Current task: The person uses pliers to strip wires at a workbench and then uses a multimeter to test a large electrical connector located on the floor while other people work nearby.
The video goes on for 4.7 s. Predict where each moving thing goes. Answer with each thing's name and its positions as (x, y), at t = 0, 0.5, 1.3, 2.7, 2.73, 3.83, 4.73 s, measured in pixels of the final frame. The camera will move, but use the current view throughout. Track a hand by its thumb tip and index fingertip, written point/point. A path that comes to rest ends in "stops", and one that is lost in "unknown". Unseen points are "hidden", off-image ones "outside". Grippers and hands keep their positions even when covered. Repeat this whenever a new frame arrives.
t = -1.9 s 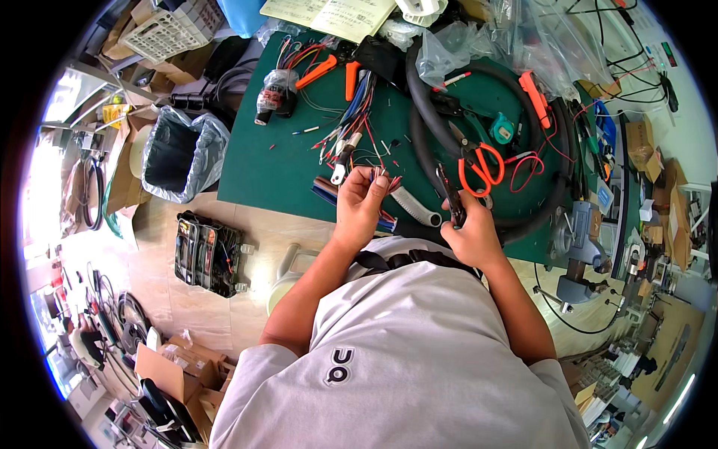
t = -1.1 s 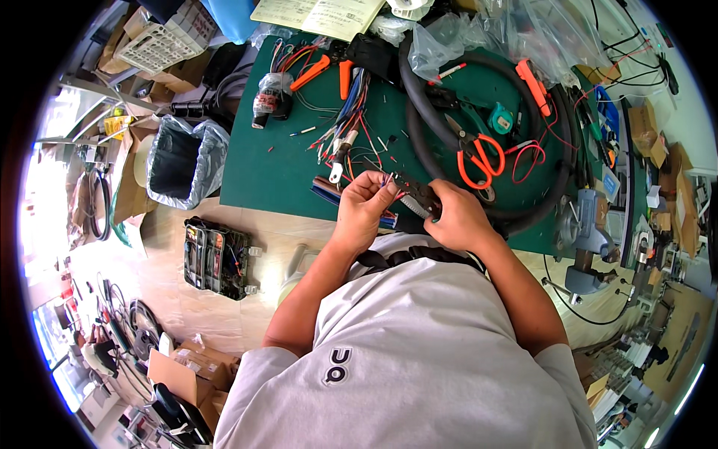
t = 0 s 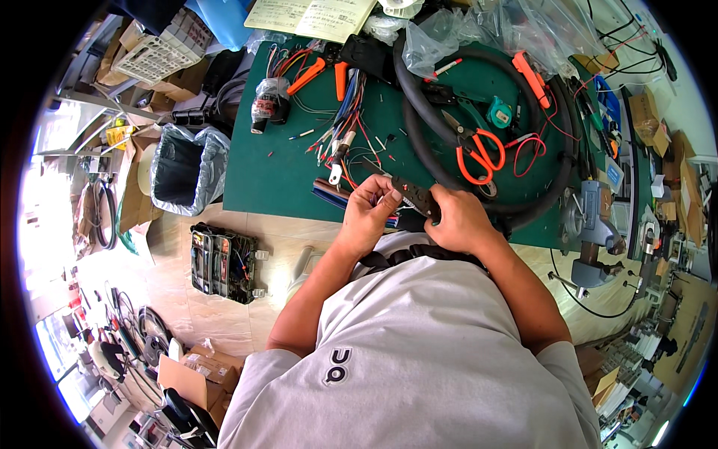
black wire stripping pliers: (423, 200) (435, 206) (497, 185) (419, 199) (419, 200) (420, 200) (427, 204)
left hand: (400, 190)/(398, 193) (411, 194)/(410, 200) (354, 179)/(355, 179) (389, 194)/(391, 191) (390, 194)/(391, 191) (394, 194)/(393, 195) (402, 192)/(397, 199)
right hand: (431, 220)/(438, 204) (433, 227)/(441, 208) (482, 197)/(486, 187) (428, 216)/(430, 195) (428, 216)/(430, 195) (431, 217)/(436, 201) (431, 223)/(436, 208)

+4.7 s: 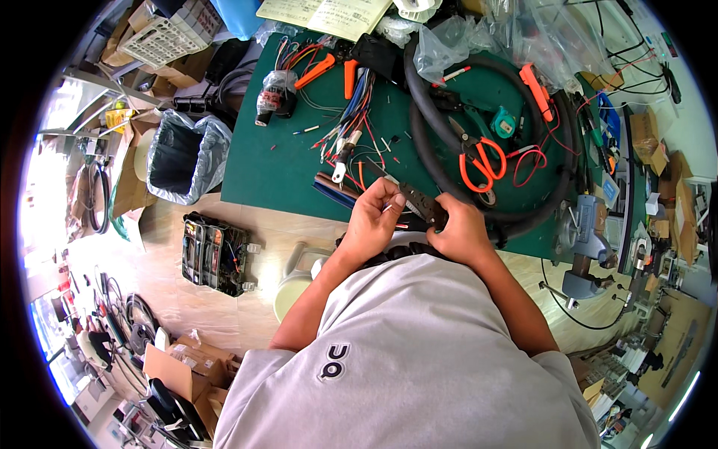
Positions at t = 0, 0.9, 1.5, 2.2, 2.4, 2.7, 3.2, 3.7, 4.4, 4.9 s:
black wire stripping pliers: (427, 209) (455, 188) (418, 197) (418, 197) (419, 198) (419, 198) (420, 200) (542, 191) (441, 186) (422, 202)
left hand: (405, 195)/(400, 202) (362, 180)/(366, 183) (384, 185)/(381, 187) (391, 190)/(386, 189) (392, 195)/(390, 191) (393, 196)/(395, 193) (397, 194)/(391, 199) (377, 191)/(376, 197) (375, 183)/(377, 186) (397, 197)/(398, 192)
right hand: (431, 228)/(436, 213) (452, 210)/(459, 198) (431, 215)/(431, 195) (432, 216)/(430, 194) (431, 217)/(430, 194) (432, 217)/(432, 194) (431, 220)/(437, 204) (526, 169)/(526, 173) (442, 212)/(449, 195) (436, 219)/(434, 197)

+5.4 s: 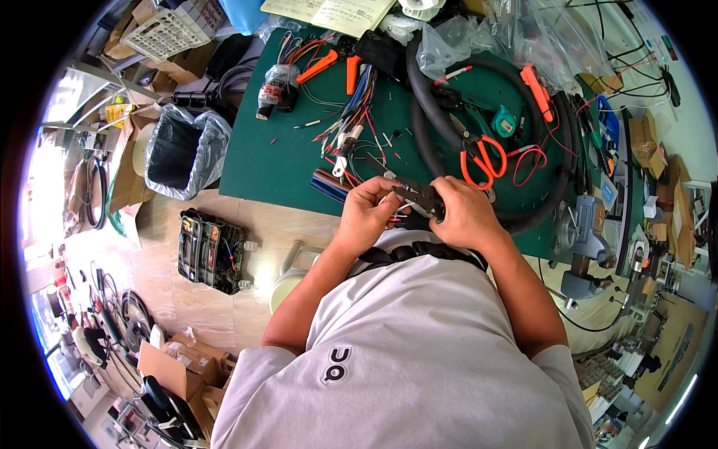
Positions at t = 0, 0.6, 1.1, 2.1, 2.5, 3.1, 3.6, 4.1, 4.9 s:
black wire stripping pliers: (425, 198) (426, 198) (526, 200) (445, 186) (419, 188) (418, 194) (418, 195) (417, 196) (515, 168)
thick black cable with coloured wire ends: (387, 212) (387, 212) (380, 209) (370, 202) (381, 206) (383, 207) (384, 209) (383, 208) (392, 197)
left hand: (400, 194)/(401, 190) (402, 192)/(400, 196) (391, 184)/(390, 189) (346, 178)/(353, 172) (377, 182)/(386, 176) (389, 185)/(387, 183) (391, 190)/(392, 186) (392, 189)/(391, 188) (394, 173)/(394, 173)
right hand: (437, 216)/(440, 196) (437, 218)/(443, 203) (510, 181)/(508, 183) (441, 209)/(450, 197) (425, 212)/(429, 193) (427, 214)/(428, 193) (426, 214)/(428, 193) (426, 214)/(430, 194) (500, 172)/(505, 164)

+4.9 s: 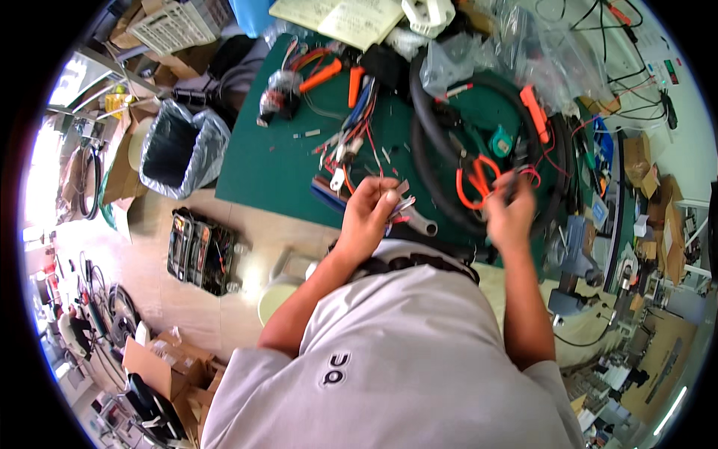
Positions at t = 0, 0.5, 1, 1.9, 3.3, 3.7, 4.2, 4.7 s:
black wire stripping pliers: (510, 189) (417, 201) (416, 217) (419, 216) (568, 188) (478, 214) (442, 227) (425, 256)
thick black cable with coloured wire ends: (388, 211) (377, 217) (388, 229) (388, 228) (387, 210) (358, 214) (358, 215) (373, 240)
left hand: (392, 189)/(392, 189) (374, 194)/(390, 195) (397, 213)/(409, 208) (400, 213)/(411, 208) (380, 182)/(398, 184) (282, 209)/(288, 193) (378, 220)/(371, 211) (391, 250)/(392, 246)
right hand: (495, 192)/(501, 185) (423, 226)/(427, 206) (426, 234)/(429, 213) (429, 235)/(432, 215) (548, 186)/(553, 181) (466, 229)/(468, 216) (438, 246)/(444, 232) (423, 273)/(430, 247)

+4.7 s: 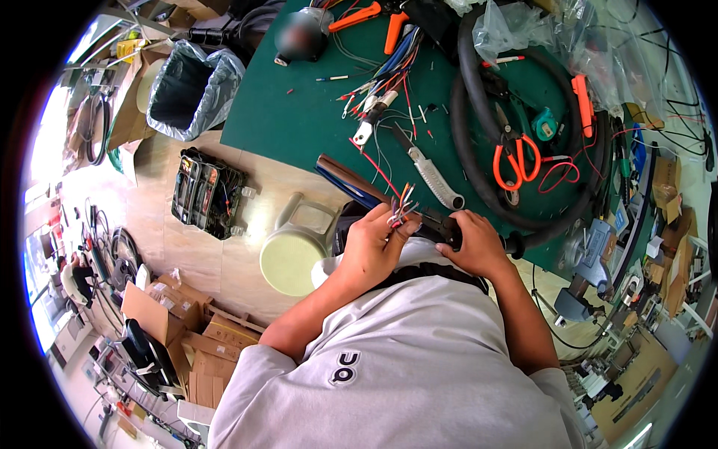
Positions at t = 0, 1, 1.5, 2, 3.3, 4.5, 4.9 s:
black wire stripping pliers: (445, 230) (441, 219) (457, 220) (485, 203) (463, 226) (551, 210) (431, 181)
thick black cable with coloured wire ends: (396, 211) (374, 192) (386, 193) (375, 203) (396, 206) (380, 194) (373, 191)
left hand: (413, 223)/(415, 219) (377, 189)/(321, 180) (361, 185)/(361, 179) (433, 210)/(438, 200) (438, 222)/(441, 216) (427, 200)/(427, 199) (376, 206)/(363, 185)
right hand: (441, 249)/(453, 221) (439, 238)/(451, 215) (449, 241)/(461, 214) (474, 218)/(484, 189) (470, 245)/(476, 216) (532, 209)/(539, 197) (430, 203)/(429, 185)

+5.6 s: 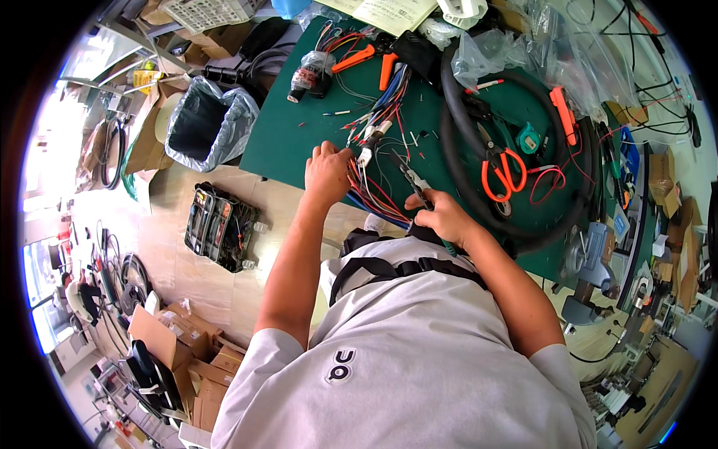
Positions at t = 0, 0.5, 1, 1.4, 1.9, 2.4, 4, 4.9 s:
black wire stripping pliers: (423, 196) (444, 207) (450, 206) (454, 209) (437, 206) (436, 206) (598, 251) (497, 247)
thick black cable with coloured wire ends: (372, 199) (379, 206) (377, 203) (378, 206) (387, 215) (387, 216) (390, 213) (378, 203)
left hand: (345, 170)/(350, 159) (367, 196)/(362, 197) (362, 169)/(361, 174) (385, 170)/(385, 175) (412, 200)/(418, 198) (404, 200)/(418, 199) (412, 191)/(407, 198) (234, 125)/(253, 124)
right hand: (415, 217)/(410, 206) (441, 228)/(434, 211) (446, 227)/(441, 207) (448, 227)/(447, 211) (441, 227)/(447, 200) (441, 226)/(448, 202) (592, 244)/(587, 246) (485, 261)/(493, 236)

